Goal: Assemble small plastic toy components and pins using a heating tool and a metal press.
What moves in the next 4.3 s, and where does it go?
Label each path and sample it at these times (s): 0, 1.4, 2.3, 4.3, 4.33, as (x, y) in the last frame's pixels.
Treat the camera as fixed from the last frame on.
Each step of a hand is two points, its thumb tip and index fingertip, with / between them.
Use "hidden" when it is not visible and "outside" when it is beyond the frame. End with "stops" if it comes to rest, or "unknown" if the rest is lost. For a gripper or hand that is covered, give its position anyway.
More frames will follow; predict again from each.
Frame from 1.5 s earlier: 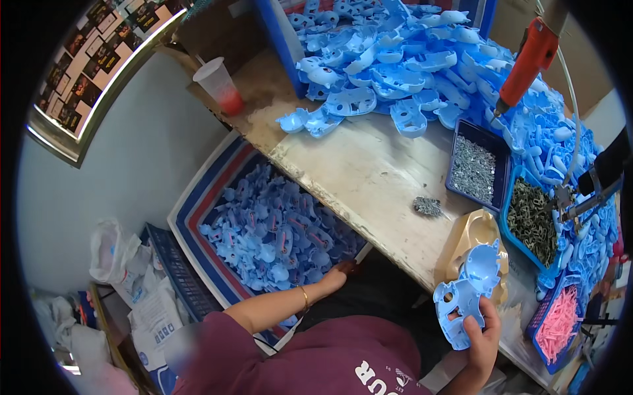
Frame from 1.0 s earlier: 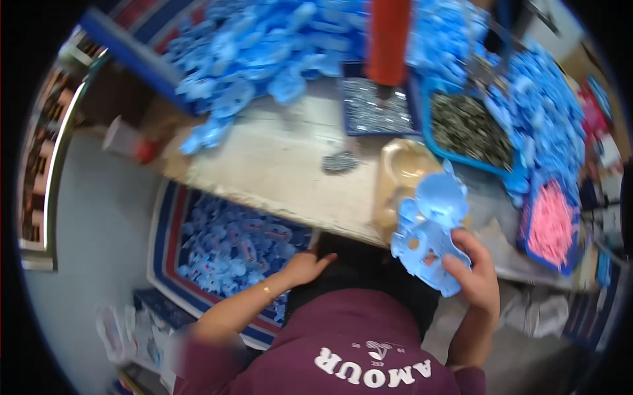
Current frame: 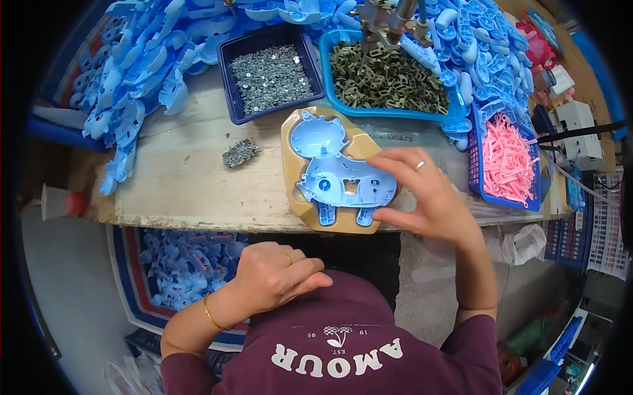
small olive-green clip: hidden hidden (353, 156) (323, 175) (324, 175)
left hand: (324, 277)/(315, 267) (348, 200)/(352, 151) (340, 147)/(344, 145) (297, 162)/(298, 153) (299, 166)/(300, 157)
right hand: (380, 207)/(374, 164) (389, 61)/(390, 53) (497, 135)/(508, 133) (338, 190)/(340, 181) (337, 190)/(340, 182)

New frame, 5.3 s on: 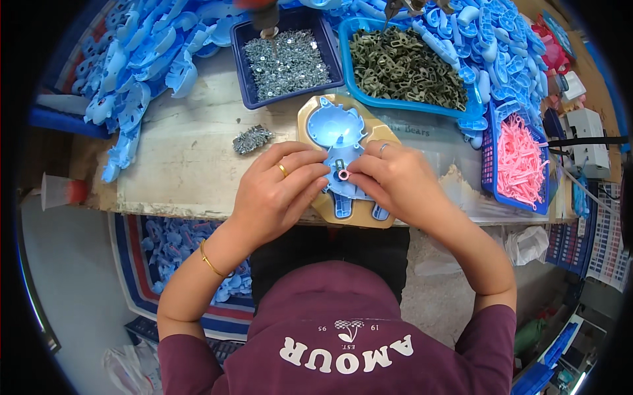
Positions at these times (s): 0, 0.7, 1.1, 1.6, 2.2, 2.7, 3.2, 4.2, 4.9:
orange electric screwdriver: (261, 10) (261, 10) (261, 10) (261, 10) outside outside (433, 25) (499, 64) (469, 80)
pink plastic lever: (345, 175) (360, 175) (368, 175) (359, 172) (375, 172) stops
small olive-green clip: (339, 165) hidden hidden hidden (319, 168) (319, 168) hidden hidden hidden
left hand: (318, 179)/(323, 169) (336, 203)/(340, 176) (335, 206)/(341, 180) (330, 203)/(339, 177) (268, 83)/(260, 83) (285, 76)/(278, 72) (353, 162)/(343, 149) (379, 201)/(381, 185) (372, 200)/(371, 185)
right hand: (355, 179)/(355, 171) (362, 178)/(359, 170) (384, 182)/(386, 170) (383, 179)/(386, 171) outside (310, 1)/outside (332, 65)/(323, 7) (421, 128)/(386, 41) (407, 115)/(404, 84)

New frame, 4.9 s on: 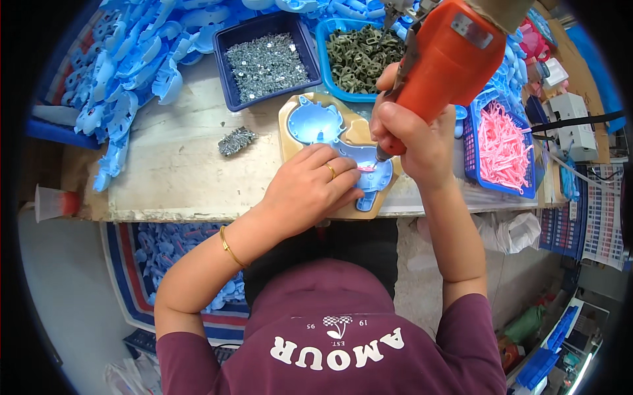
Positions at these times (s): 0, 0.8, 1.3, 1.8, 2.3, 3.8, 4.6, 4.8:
blue animal-shaped toy shell: (338, 146) (338, 146) (338, 146) (338, 146) (338, 146) (202, 263) hidden hidden
orange electric screwdriver: (440, 69) (440, 72) (441, 77) (372, 38) outside stops
metal pneumatic press tool with blue hose: (401, 12) hidden hidden hidden outside outside stops
pink plastic lever: (364, 168) (364, 168) (364, 168) (364, 168) (364, 168) (200, 267) hidden hidden
small blue toy leg: hidden hidden hidden hidden hidden hidden (386, 171) (370, 173)
left hand: (355, 193)/(353, 178) (352, 189)/(350, 175) (353, 188)/(351, 176) (340, 194)/(340, 178) (317, 206)/(328, 179) (178, 292)/(170, 280) (354, 201)/(367, 178) (345, 205)/(356, 190)
right hand: (379, 104)/(375, 77) (378, 107)/(372, 71) (376, 108)/(381, 89) (348, 70)/(345, 30) unknown

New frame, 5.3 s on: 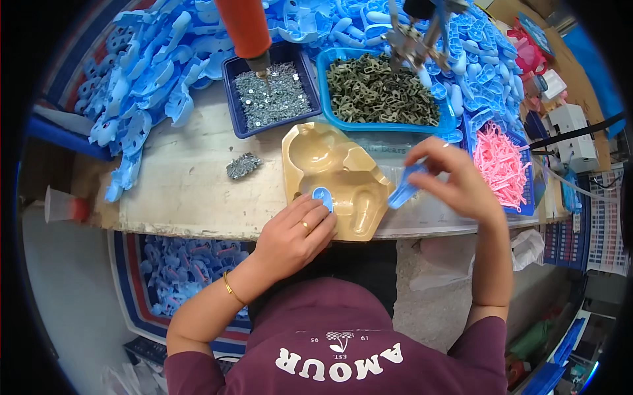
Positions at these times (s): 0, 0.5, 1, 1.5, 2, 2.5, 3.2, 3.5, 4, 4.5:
blue animal-shaped toy shell: (123, 178) (123, 178) (126, 188) (329, 182) (341, 183) (343, 181) (342, 180) (341, 179) (332, 178) (332, 178)
small olive-green clip: hidden hidden hidden hidden hidden hidden hidden hidden (371, 187) (351, 193)
small blue toy leg: (322, 199) (327, 223) stops
small blue toy leg: (407, 186) (370, 211) (372, 212) (363, 226) stops
left hand: (331, 234)/(335, 217) (201, 183)/(193, 164) (108, 187)/(113, 184) (308, 228)/(319, 219) (343, 221)/(349, 183) (356, 215)/(361, 176) (355, 216)/(359, 177) (356, 217)/(357, 177) (357, 189)/(364, 181) (341, 189)/(350, 180)
right hand: (412, 181)/(411, 163) (379, 199)/(376, 191) (373, 192)/(371, 185) (376, 223)/(382, 161) (377, 219)/(377, 173) (374, 218)/(377, 177) (402, 105)/(399, 93) (395, 102)/(396, 94) (382, 189)/(372, 183) (497, 137)/(503, 131)

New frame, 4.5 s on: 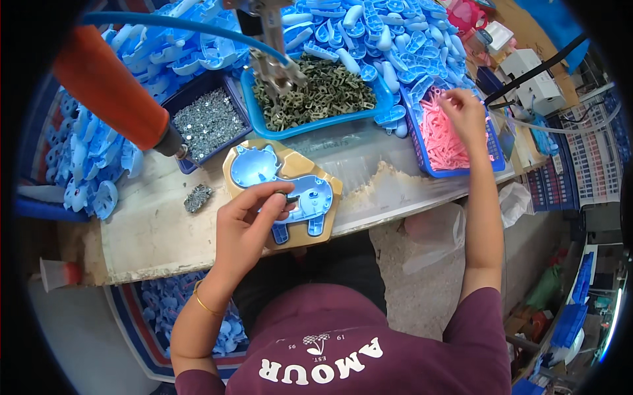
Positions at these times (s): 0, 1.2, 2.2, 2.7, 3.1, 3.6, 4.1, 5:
orange electric screwdriver: (111, 91) (111, 91) (111, 91) (111, 91) (111, 91) (111, 91) (137, 75) (199, 49)
pink plastic lever: (438, 96) (294, 191) (271, 207) (285, 201) (291, 201) (286, 199) (269, 206) (269, 206)
small olive-green clip: (291, 198) (273, 200) (264, 200) hidden hidden hidden (266, 201) (266, 201)
left hand: (279, 198)/(287, 186) (270, 188)/(276, 192) (241, 197)/(240, 188) (274, 232)/(276, 210) (275, 232)/(273, 212) (273, 231)/(272, 209) (254, 215)/(254, 195) (213, 125)/(209, 123)
right hand: (440, 100)/(446, 93) (318, 180)/(326, 176) (282, 207)/(283, 199) (306, 201)/(298, 190) (314, 201)/(314, 194) (310, 200)/(312, 193) (104, 43)/outside (161, 85)/(174, 54)

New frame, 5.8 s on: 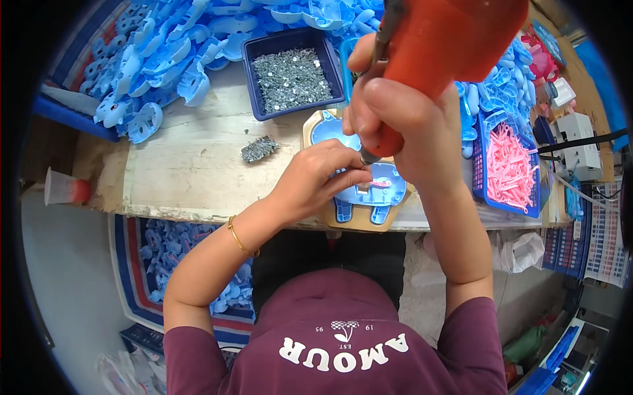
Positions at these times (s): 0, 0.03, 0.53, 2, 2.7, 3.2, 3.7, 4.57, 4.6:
blue animal-shaped toy shell: (358, 170) (358, 170) (358, 170) (358, 170) (358, 170) (364, 169) (193, 266) hidden hidden
orange electric screwdriver: (440, 54) (443, 55) (461, 89) outside stops
metal pneumatic press tool with blue hose: outside outside outside (413, 25) (399, 109) (464, 42) (435, 30) stops
small blue toy leg: hidden hidden hidden hidden hidden hidden (476, 64) (393, 181) (389, 182)
left hand: (367, 186)/(358, 172) (368, 186)/(360, 170) (367, 204)/(370, 184) (328, 200)/(335, 185) (337, 210)/(341, 193) (336, 203)/(340, 192) (184, 272)/(172, 234) (378, 221)/(396, 204) (376, 222)/(394, 206)
right hand: (361, 83)/(342, 58) (364, 89)/(344, 61) (407, 120)/(395, 97) unknown

